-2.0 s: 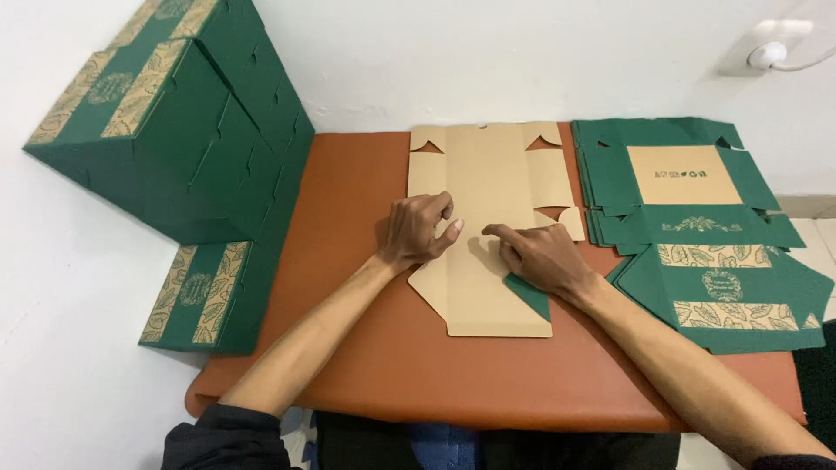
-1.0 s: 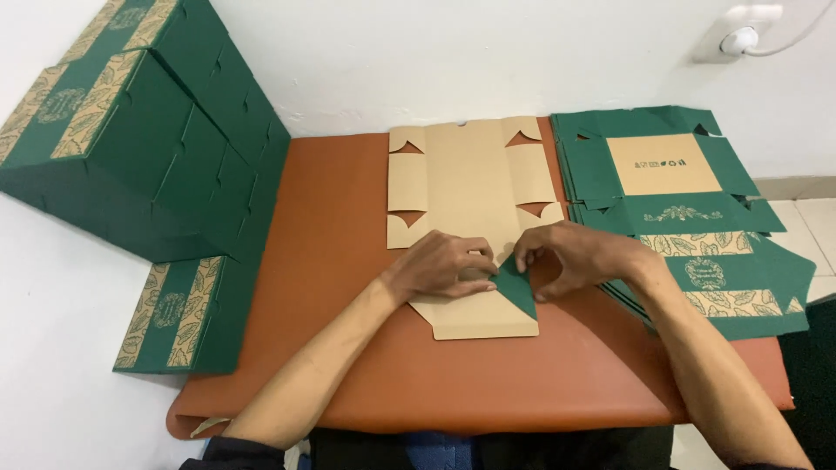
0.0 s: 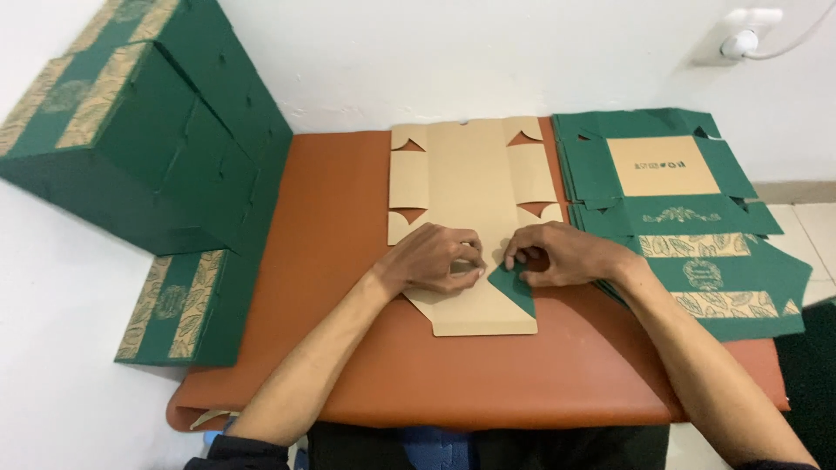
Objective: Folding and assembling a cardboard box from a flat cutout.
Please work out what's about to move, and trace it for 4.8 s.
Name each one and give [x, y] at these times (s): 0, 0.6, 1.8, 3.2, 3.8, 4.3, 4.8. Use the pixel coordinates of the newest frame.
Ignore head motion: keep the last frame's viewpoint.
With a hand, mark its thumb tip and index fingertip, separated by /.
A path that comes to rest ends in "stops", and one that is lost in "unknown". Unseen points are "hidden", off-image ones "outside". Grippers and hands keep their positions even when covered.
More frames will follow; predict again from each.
left hand: [480, 274]/[475, 273] [446, 230]/[437, 246] [435, 304]/[432, 300] [468, 327]/[441, 305] [474, 326]/[458, 305] [446, 329]/[455, 302] [460, 332]/[454, 305]
right hand: [524, 281]/[520, 269] [487, 264]/[490, 261] [482, 273]/[467, 277] [494, 325]/[492, 281] [487, 328]/[501, 291] [527, 328]/[515, 295] [480, 325]/[499, 289]

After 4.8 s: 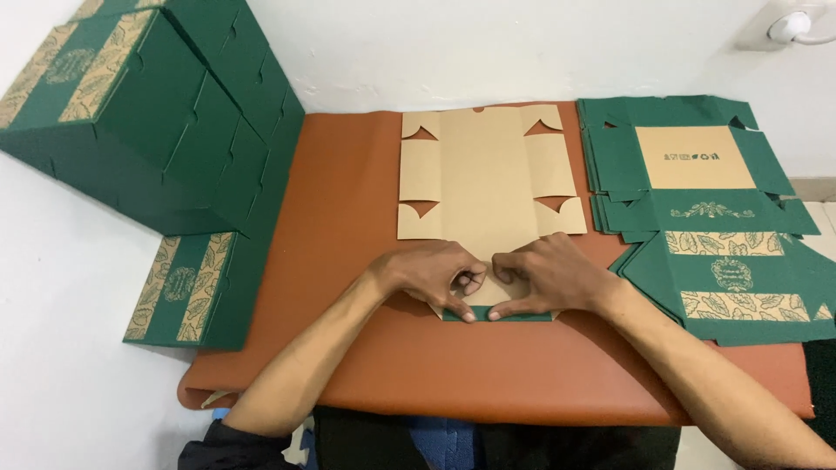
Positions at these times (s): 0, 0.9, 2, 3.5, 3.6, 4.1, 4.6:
left hand: [470, 325]/[464, 296] [466, 253]/[463, 212] [463, 262]/[487, 234] [433, 212]/[433, 196] [432, 210]/[429, 200] [435, 246]/[432, 231] [453, 233]/[439, 232]
right hand: [490, 318]/[512, 282] [546, 196]/[536, 172] [529, 233]/[529, 225] [517, 231]/[488, 235] [516, 231]/[489, 235] [515, 234]/[490, 234] [546, 201]/[560, 216]

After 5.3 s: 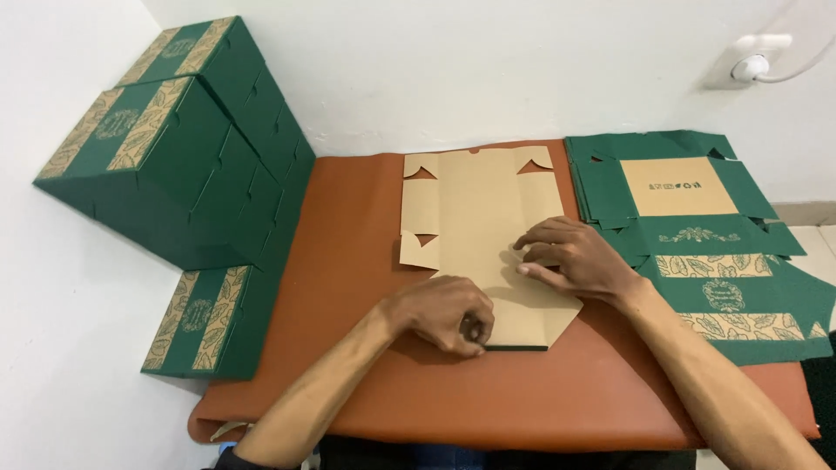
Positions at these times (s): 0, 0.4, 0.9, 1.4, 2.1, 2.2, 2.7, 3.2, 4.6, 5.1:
green and tan cardboard box cutout: [486, 245] [482, 214] [492, 215] [486, 226] [484, 238] [484, 238] [483, 238] [484, 237] [490, 252] [490, 254]
left hand: [478, 356]/[477, 345] [475, 249]/[459, 228] [465, 245]/[438, 181] [455, 221]/[416, 180] [484, 261]/[482, 230] [488, 264]/[485, 230] [473, 279]/[485, 234] [486, 284]/[486, 233] [423, 266]/[456, 260] [473, 275]/[472, 257]
right hand: [515, 265]/[531, 265] [536, 243]/[537, 226] [557, 205]/[577, 184] [529, 220]/[531, 202] [502, 255]/[487, 233] [493, 274]/[488, 234] [498, 281]/[491, 234] [497, 285]/[489, 232] [532, 256]/[525, 262] [498, 268]/[497, 257]

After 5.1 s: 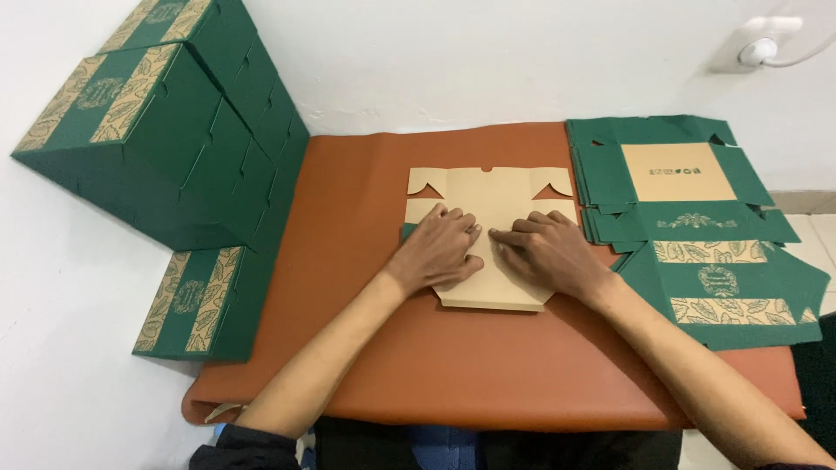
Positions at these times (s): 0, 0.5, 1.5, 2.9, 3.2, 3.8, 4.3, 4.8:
green and tan cardboard box cutout: [490, 236] [491, 234] [492, 235] [481, 272] [479, 245] [479, 230] stops
left hand: [472, 257]/[472, 239] [474, 255]/[481, 228] [491, 267]/[482, 226] [461, 285]/[474, 265] [428, 202]/[452, 190] [466, 274]/[468, 235] [464, 274]/[467, 230] [492, 288]/[482, 264]
right hand: [498, 250]/[497, 240] [496, 250]/[496, 234] [503, 246]/[502, 234] [507, 253]/[497, 233] [509, 262]/[510, 211] [515, 258]/[510, 248] [544, 226]/[511, 237] [520, 269]/[501, 266]

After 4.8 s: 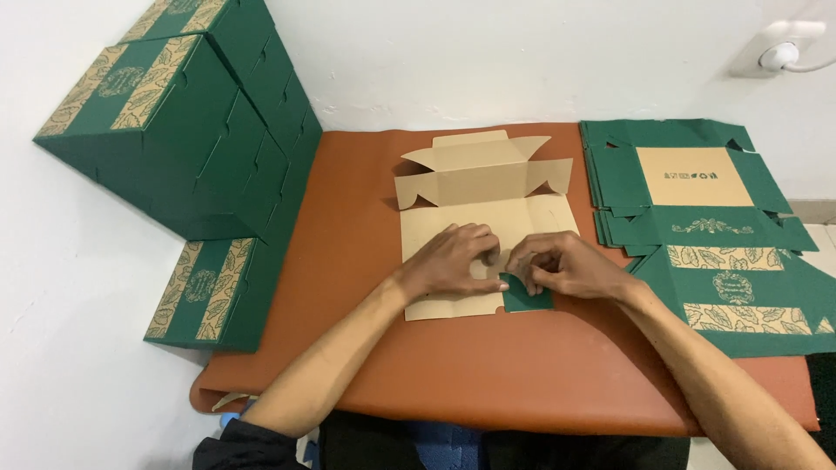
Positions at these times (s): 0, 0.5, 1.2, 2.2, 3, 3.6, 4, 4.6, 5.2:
green and tan cardboard box cutout: [486, 227] [485, 228] [487, 229] [487, 226] [487, 226] [488, 225] [485, 223] [495, 214] [496, 210]
left hand: [502, 291]/[491, 266] [500, 290]/[490, 264] [468, 244]/[440, 270] [452, 280]/[446, 273] [455, 320]/[449, 310] [454, 285]/[437, 286] [483, 316]/[473, 276] [477, 238]/[492, 222] [502, 257]/[499, 212]
right hand: [530, 272]/[511, 268] [546, 271]/[544, 269] [518, 289]/[547, 286] [489, 300]/[529, 295] [487, 301]/[528, 295] [549, 283]/[575, 286] [517, 307]/[518, 273] [510, 253]/[491, 220] [504, 252]/[495, 220]

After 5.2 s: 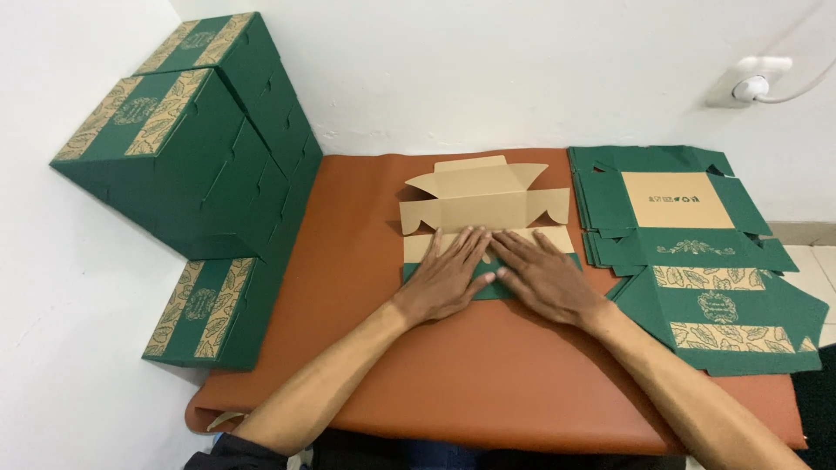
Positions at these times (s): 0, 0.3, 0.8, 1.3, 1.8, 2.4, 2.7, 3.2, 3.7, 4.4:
green and tan cardboard box cutout: [487, 232] [488, 236] [488, 255] [490, 257] [488, 254] stops
left hand: [493, 277]/[491, 234] [493, 289]/[466, 288] [497, 322]/[466, 321] [495, 327]/[469, 319] [484, 289]/[498, 252] [483, 285]/[487, 274] [485, 287]/[486, 276] [484, 288]/[486, 275] [427, 231]/[427, 226] [449, 258]/[455, 237]
right hand: [495, 273]/[487, 242] [589, 227]/[566, 235] [542, 234]/[536, 227] [551, 217]/[538, 207] [523, 254]/[512, 243] [529, 250]/[527, 250] [535, 268]/[539, 272] [527, 292]/[536, 266] [505, 275]/[504, 253] [505, 272]/[480, 251]

